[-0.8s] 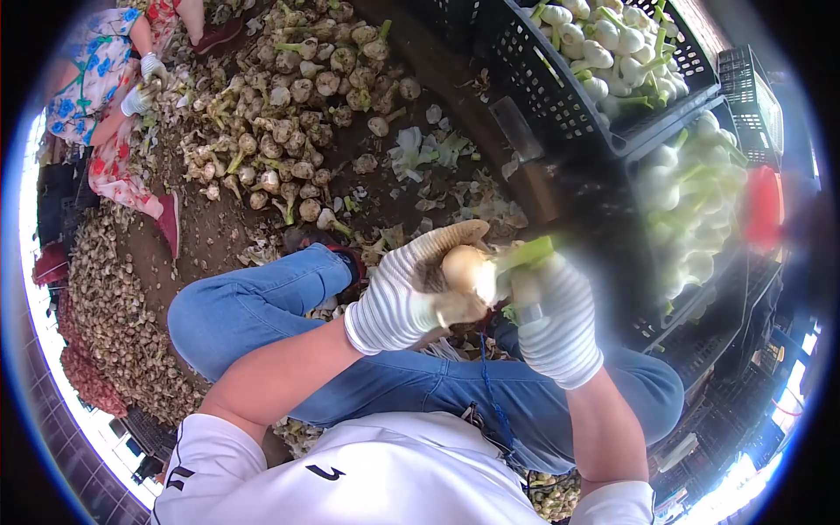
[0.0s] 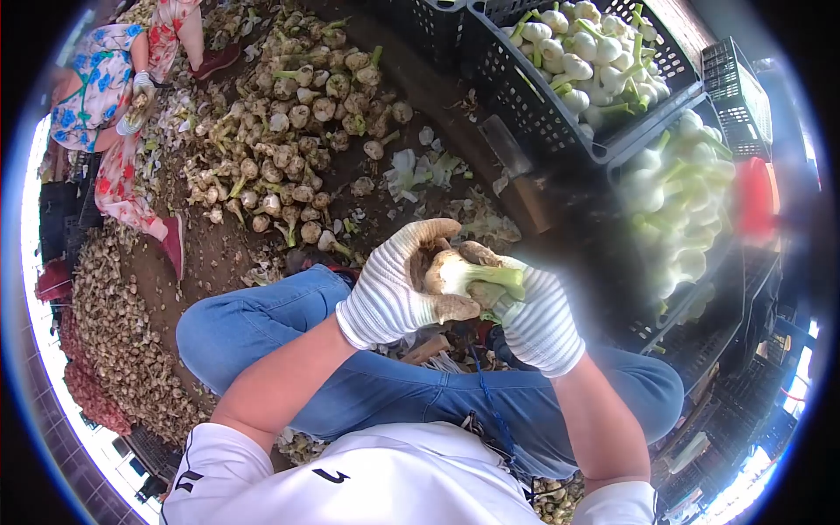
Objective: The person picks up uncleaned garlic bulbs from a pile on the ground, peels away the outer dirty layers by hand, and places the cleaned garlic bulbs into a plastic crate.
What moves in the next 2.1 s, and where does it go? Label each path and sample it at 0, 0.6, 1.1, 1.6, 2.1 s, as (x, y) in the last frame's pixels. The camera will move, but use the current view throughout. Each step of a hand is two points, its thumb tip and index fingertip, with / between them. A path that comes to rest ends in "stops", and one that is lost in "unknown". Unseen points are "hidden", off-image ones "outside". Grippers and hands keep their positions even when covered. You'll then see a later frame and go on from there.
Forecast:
garlic bulb with green stem: (453, 274) (467, 306) (457, 265) (467, 282) (449, 263)
left hand: (469, 321)/(457, 230) (470, 346)/(497, 248) (453, 262)/(451, 234) (453, 300)/(462, 256) (452, 292)/(458, 222)
right hand: (473, 293)/(468, 258) (501, 283)/(492, 256) (499, 286)/(486, 261) (542, 250)/(532, 229) (484, 287)/(482, 228)

